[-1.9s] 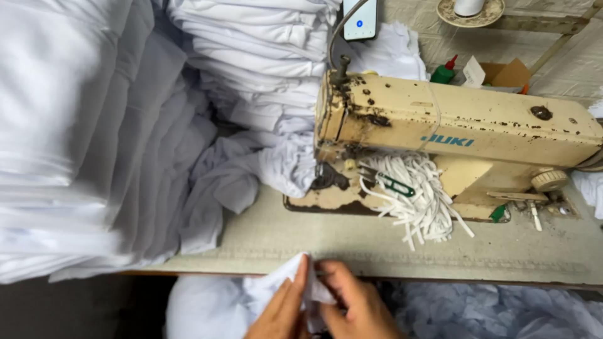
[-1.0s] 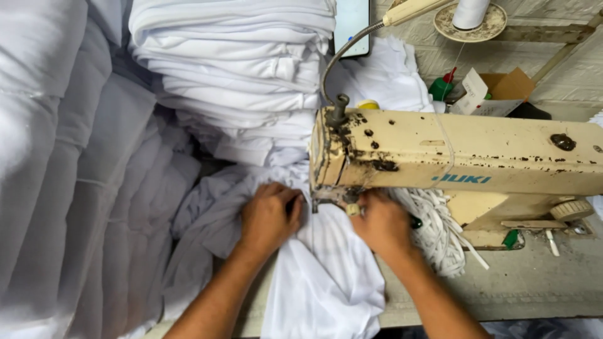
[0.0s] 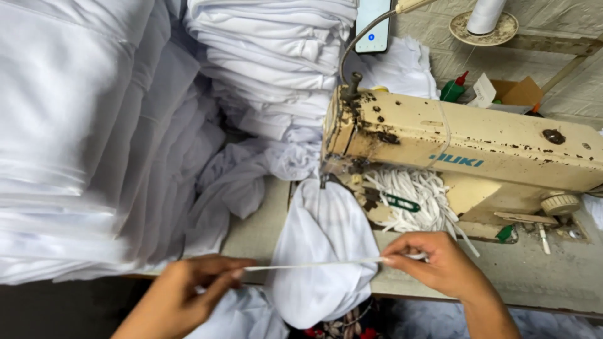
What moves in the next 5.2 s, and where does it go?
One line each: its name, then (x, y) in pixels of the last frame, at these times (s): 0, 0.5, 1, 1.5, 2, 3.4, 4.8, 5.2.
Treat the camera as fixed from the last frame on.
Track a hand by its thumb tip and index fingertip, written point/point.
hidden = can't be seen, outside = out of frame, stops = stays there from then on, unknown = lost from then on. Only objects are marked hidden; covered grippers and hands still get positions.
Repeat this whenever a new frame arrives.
white fabric garment: (322, 254) (322, 254) (322, 254) (322, 254) (322, 254) (326, 237) (305, 227) (306, 224)
thin white strip: (316, 265) (290, 239) (306, 283) (317, 271) (325, 246) (331, 215) (321, 210) (321, 210)
green thread snips: (399, 202) (399, 202) (399, 202) (399, 202) (399, 202) hidden (352, 189) (353, 192)
left hand: (243, 277)/(257, 266) (186, 239)/(186, 241) (307, 261)/(319, 235) (318, 228)/(322, 225) (318, 202)/(317, 201) (311, 205)/(324, 195) (320, 204)/(326, 196) (319, 201)/(332, 192)
right hand: (385, 262)/(382, 259) (397, 241)/(393, 234) (311, 267)/(318, 259) (325, 230)/(325, 228) (330, 209)/(329, 206) (361, 203)/(361, 190) (352, 197)/(366, 193) (361, 201)/(370, 202)

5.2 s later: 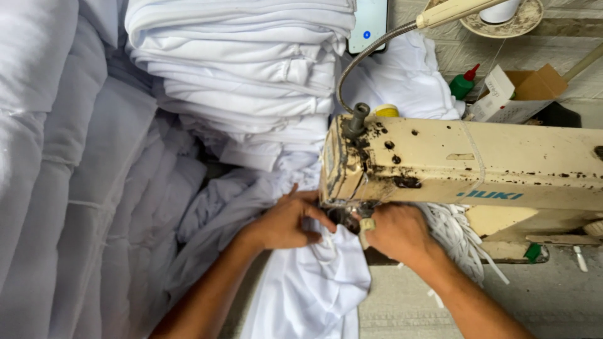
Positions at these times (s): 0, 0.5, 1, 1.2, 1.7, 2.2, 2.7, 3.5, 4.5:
white fabric garment: (309, 282) (300, 283) (295, 299) (280, 305) (273, 299) (275, 292) (265, 269) (266, 271) (268, 265)
green thread snips: (358, 218) (411, 227) stops
left hand: (322, 241)/(335, 229) outside/(354, 309) (304, 276)/(309, 247) (339, 266)/(321, 256) outside (311, 292)/(332, 273) (295, 232)/(310, 225) (332, 300)/(316, 295) (317, 284)/(328, 266)
right hand: (368, 228)/(378, 227) (360, 287)/(353, 267) outside outside outside/(335, 317) outside (329, 271)/(323, 268) (336, 338)/outside (332, 329)/(325, 324)

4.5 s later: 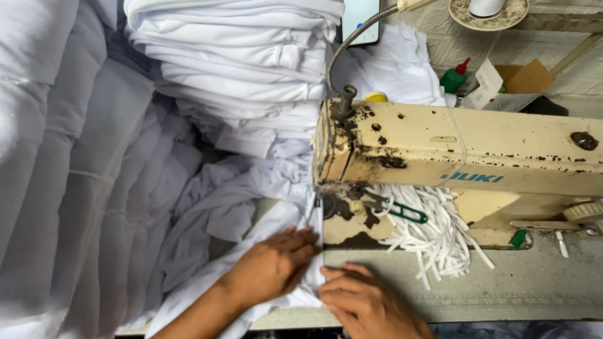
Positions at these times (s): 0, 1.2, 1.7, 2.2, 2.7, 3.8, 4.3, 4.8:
white fabric garment: (264, 245) (262, 256) (268, 250) (267, 226) (259, 256) (262, 238) (256, 250) (250, 227)
left hand: (311, 263)/(322, 247) (317, 330)/(308, 321) (327, 284)/(312, 267) (304, 245)/(317, 228) (315, 330)/(292, 325) (287, 235)/(297, 240) (312, 283)/(327, 261) (303, 224)/(315, 217)
right hand: (325, 306)/(318, 301) (344, 300)/(339, 315) (333, 332)/(330, 336) (325, 277)/(325, 278) (329, 295)/(315, 271) (317, 240)/(317, 239) (325, 318)/(322, 317) (322, 250)/(314, 247)

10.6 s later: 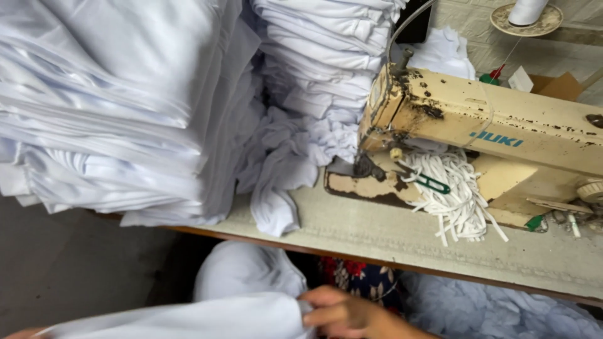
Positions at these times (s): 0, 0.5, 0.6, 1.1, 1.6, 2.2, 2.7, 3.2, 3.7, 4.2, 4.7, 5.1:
white fabric garment: (188, 318) (274, 298) (251, 303) (264, 292) (342, 279) (355, 229) (358, 221) (359, 213) stops
thin white strip: hidden hidden hidden hidden hidden hidden (419, 171) (358, 217) (333, 201) (345, 248) (342, 241) (353, 217)
left hand: (173, 318)/(173, 312) (373, 330)/(391, 310) (369, 327)/(397, 310) (176, 272)/(189, 237) (341, 246)/(335, 247) (347, 159)/(346, 155) (344, 160)/(346, 159) (320, 222)/(333, 219) (234, 196)/(235, 191) (342, 223)/(347, 196) (351, 208)/(359, 196) (355, 172)/(351, 174)

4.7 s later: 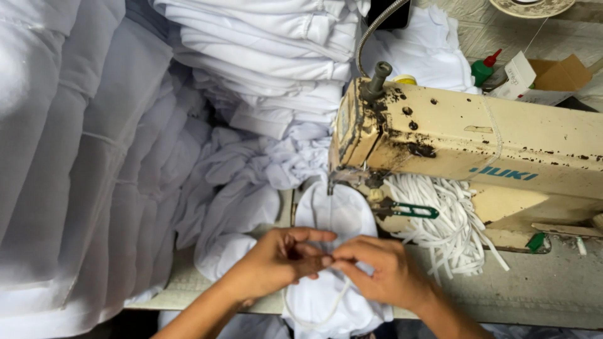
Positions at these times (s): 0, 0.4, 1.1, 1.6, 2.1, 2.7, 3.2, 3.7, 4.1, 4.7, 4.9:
white fabric garment: (334, 254) (334, 254) (338, 265) (335, 257) (332, 266) (334, 270) (310, 259) (309, 257) (315, 241) (277, 274) (271, 270)
thin white strip: (316, 309) (331, 256) (333, 250) (333, 229) hidden hidden hidden hidden hidden hidden hidden
green thread snips: (410, 210) (410, 210) (410, 210) (410, 210) (410, 210) (410, 210) (402, 197) (366, 196) (410, 207) stops
left hand: (325, 261)/(336, 238) (330, 203)/(326, 202) (318, 219)/(330, 213) (313, 202)/(326, 199) (349, 219)/(347, 182) (355, 226)/(348, 191) (328, 214)/(333, 206) (332, 215)/(345, 206) (344, 271)/(328, 261) (310, 235)/(318, 218) (333, 244)/(318, 244)
right hand: (331, 263)/(333, 258) (340, 209)/(335, 206) (353, 215)/(337, 216) (352, 202)/(334, 200) (477, 214)/(481, 210) (484, 225)/(489, 220) (400, 200)/(398, 192) (361, 203)/(381, 209) (341, 288)/(344, 237) (303, 329)/(321, 331) (327, 324)/(334, 334)

